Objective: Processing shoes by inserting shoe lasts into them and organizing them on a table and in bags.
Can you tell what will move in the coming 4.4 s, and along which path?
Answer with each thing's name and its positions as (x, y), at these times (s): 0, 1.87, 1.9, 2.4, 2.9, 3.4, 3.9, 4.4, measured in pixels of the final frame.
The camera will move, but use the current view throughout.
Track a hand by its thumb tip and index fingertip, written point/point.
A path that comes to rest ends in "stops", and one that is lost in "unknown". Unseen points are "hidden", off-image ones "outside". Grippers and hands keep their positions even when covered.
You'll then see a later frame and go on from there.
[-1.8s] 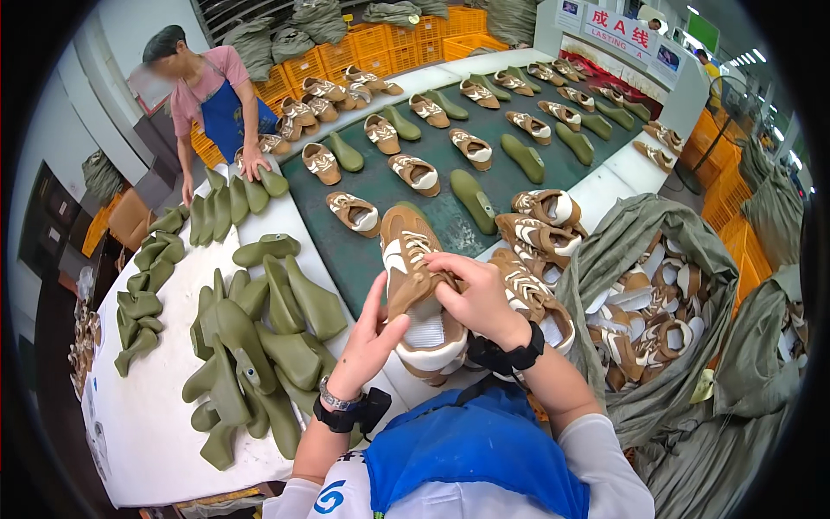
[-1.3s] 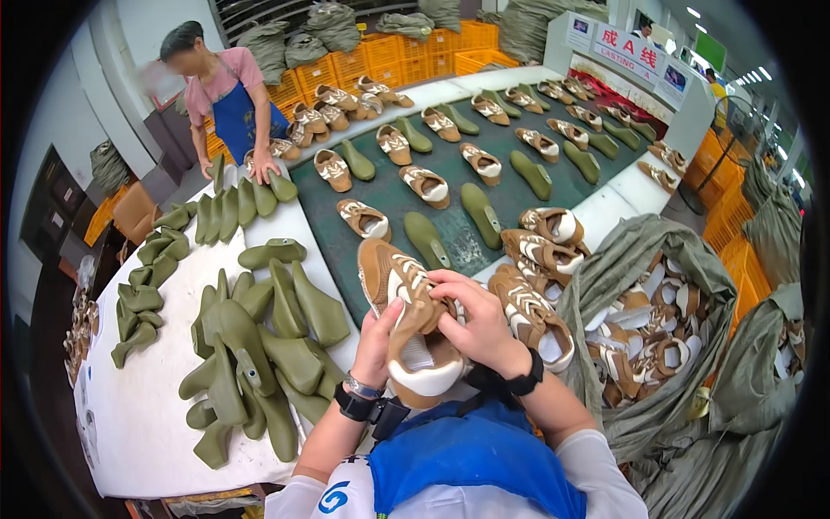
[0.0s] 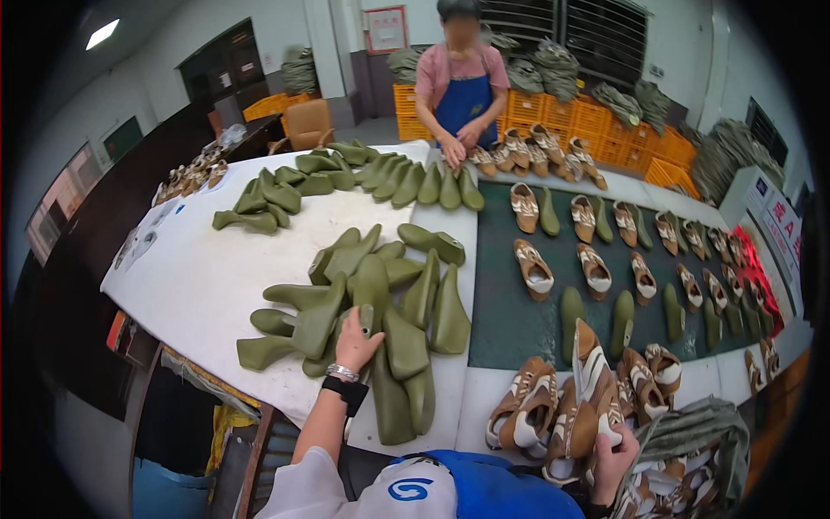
brown and white sneaker upper: (594, 389) (626, 429) (624, 422) (570, 359) (531, 344) (582, 364) (487, 314) (523, 262)
green plastic shoe last: (370, 292) (491, 315) (493, 318) (512, 320) (532, 321) stops
left hand: (384, 333)/(359, 307) (477, 336)/(485, 324) (480, 337)/(489, 323) (515, 399)/(533, 381) (499, 373)/(507, 363) (530, 428)/(546, 393) (495, 335)/(477, 308) (501, 321)/(499, 299)
right hand: (596, 438)/(604, 436) (588, 478)/(601, 477) (587, 477)/(600, 475) (536, 461)/(549, 450) (514, 448)/(522, 439) (517, 428)/(529, 420) (627, 457)/(631, 453) (644, 486)/(646, 483)

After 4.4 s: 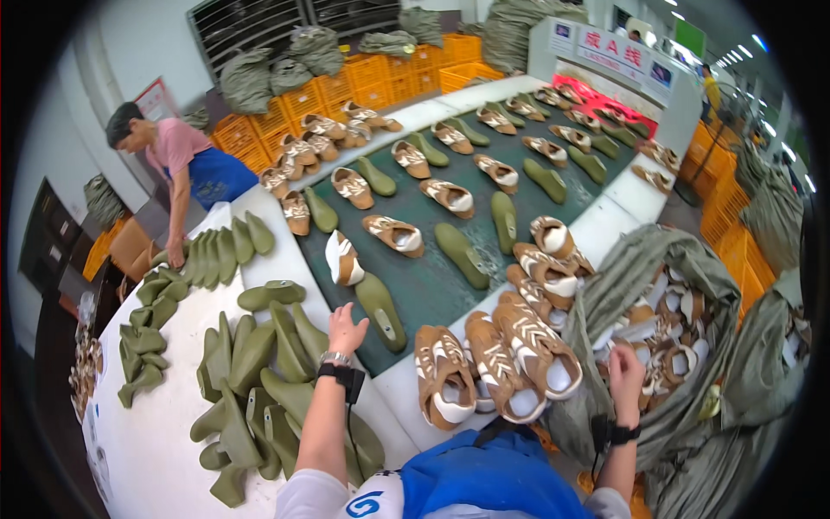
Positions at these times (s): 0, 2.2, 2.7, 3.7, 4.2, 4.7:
brown and white sneaker upper: (342, 258) (343, 269) (367, 257) stops
brown and white sneaker upper: (554, 239) (554, 239) (550, 220) (568, 264) (575, 287) (575, 287)
left hand: (362, 321)/(346, 305) (347, 288)/(345, 284) (384, 331)/(379, 311) (403, 370)/(403, 352) (424, 378)/(426, 357) (438, 393)/(443, 371)
right hand: (614, 355)/(615, 351) (602, 386)/(604, 383) (539, 231)/(545, 218) (589, 287)/(580, 282) (635, 316)/(637, 302) (615, 395)/(626, 384)

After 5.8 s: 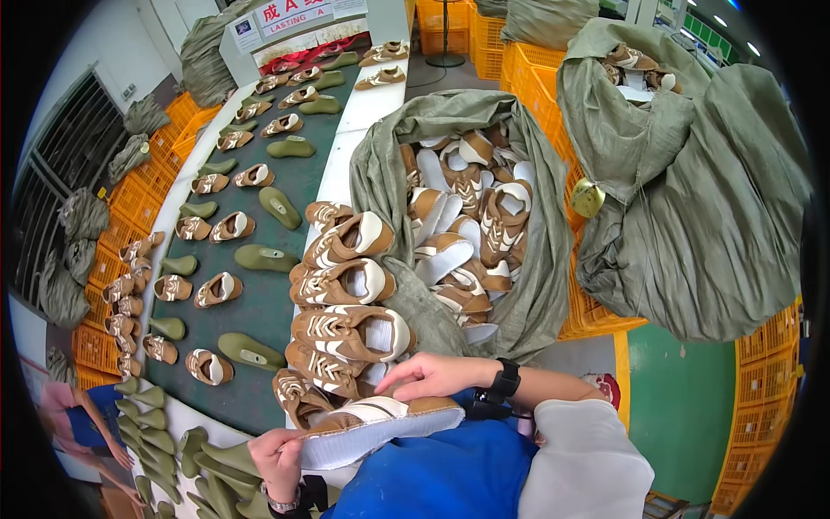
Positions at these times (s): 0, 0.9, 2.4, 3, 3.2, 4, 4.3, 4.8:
brown and white sneaker upper: (376, 428) (275, 362) (220, 400) (188, 413) (202, 484) (161, 464) (169, 444) (178, 442)
brown and white sneaker upper: hidden hidden (326, 420) (303, 433) (275, 375) (231, 484) (233, 470) (240, 466)
left hand: (306, 440)/(297, 435) (333, 431)/(300, 418) (196, 428)/(197, 401) (179, 455)/(190, 444) (172, 496)/(147, 475) (184, 493)/(160, 477) (197, 486)/(171, 470) (206, 477)/(179, 462)
right hand: (395, 401)/(376, 394) (380, 357)/(363, 347) (378, 359)/(369, 381) (397, 414)/(350, 411) (348, 441)/(328, 399) (455, 256)/(450, 252) (423, 208)/(429, 186) (430, 305)/(428, 301)

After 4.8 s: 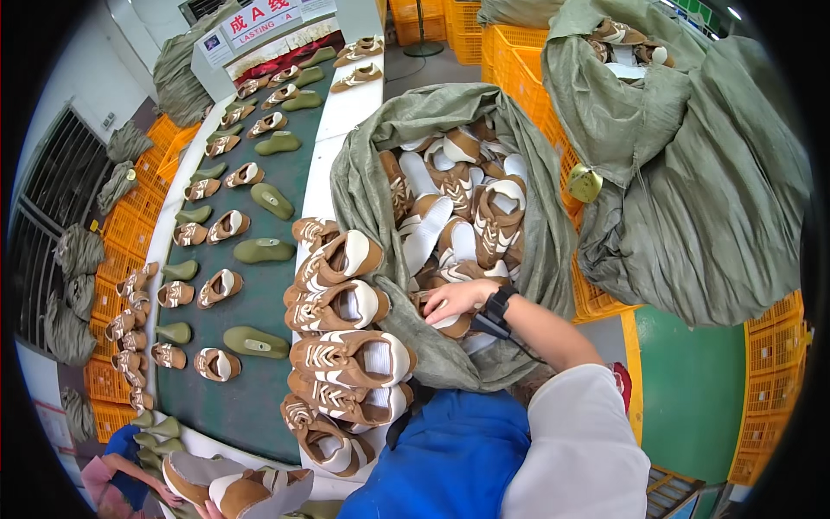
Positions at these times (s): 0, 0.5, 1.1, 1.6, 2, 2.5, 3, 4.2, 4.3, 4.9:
brown and white sneaker upper: (197, 477) (193, 485) (187, 458) (179, 472) (265, 507) outside outside (194, 509) stops
brown and white sneaker upper: (259, 493) (259, 494) (255, 479) (244, 496) (196, 473) outside (163, 471) (195, 485) stops
brown and white sneaker upper: hidden (477, 298) (522, 296) (485, 245) (193, 377) (189, 484) (134, 488) (177, 460) stops
left hand: (228, 508)/(202, 496) (229, 511)/(201, 501) (220, 491)/(193, 480) (201, 496)/(187, 489) (262, 481)/(249, 479) (240, 499)/(236, 489) (172, 489)/(164, 490) outside/(270, 513) outside/(304, 512) (364, 518)/outside
right hand: (428, 316)/(426, 309) (481, 309)/(475, 298) (550, 266)/(545, 278) (542, 265)/(518, 248) (293, 464)/(264, 464) outside (285, 425)/(275, 423) (310, 427)/(303, 425) (320, 459)/(313, 457) (351, 508)/(320, 490)

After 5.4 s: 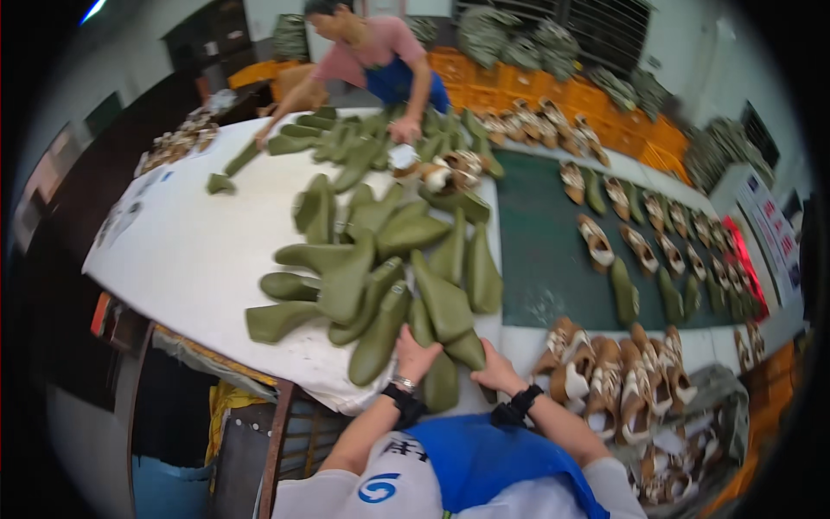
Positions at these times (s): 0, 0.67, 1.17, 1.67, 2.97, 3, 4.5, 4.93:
green plastic shoe last: (464, 348) (496, 388) (482, 359) (496, 370) (577, 279) (578, 277) (597, 283) (597, 283)
left hand: (440, 346)/(405, 324) (428, 400)/(424, 360) (424, 404)/(423, 368) (420, 397)/(421, 364) (402, 394)/(400, 376) (403, 394)/(405, 375) (484, 287)/(494, 273) (458, 264)/(464, 252)
right hand: (475, 375)/(483, 338) (518, 415)/(515, 373) (475, 358)/(481, 343) (469, 374)/(467, 384) (580, 295)/(577, 287) (581, 299)/(577, 292) (599, 444)/(601, 434) (560, 392)/(564, 376)

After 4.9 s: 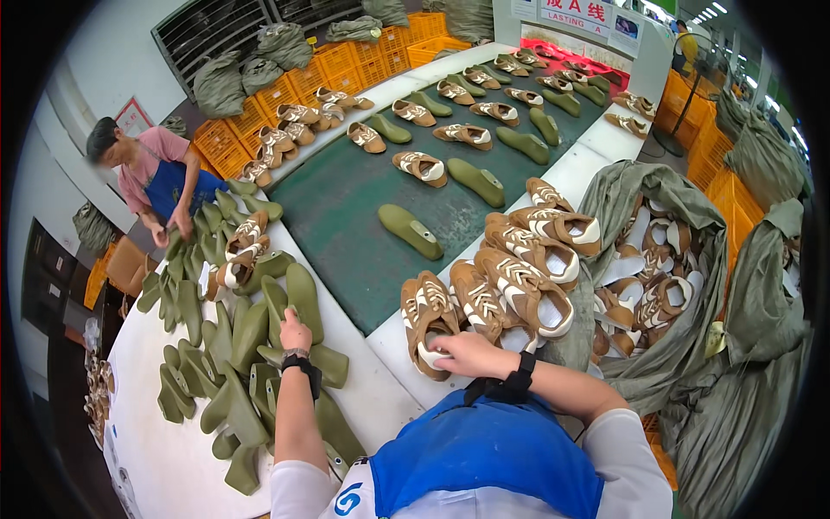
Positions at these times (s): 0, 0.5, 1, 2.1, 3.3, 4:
green plastic shoe last: (303, 301) (327, 335) (369, 368) hidden (381, 369) (376, 370)
brown and white sneaker upper: (436, 322) (438, 283) (370, 292) (363, 302) (385, 219) (364, 193)
left hand: (298, 325)/(292, 313) (333, 342)/(315, 320) (377, 348)/(336, 320) (367, 332)/(338, 301) (394, 399)/(378, 381) (387, 402)/(371, 385)
right hand: (440, 361)/(433, 345) (518, 286)/(485, 286) (423, 362)/(418, 346) (400, 371)/(396, 353) (400, 229)/(397, 221) (410, 256)/(407, 253)

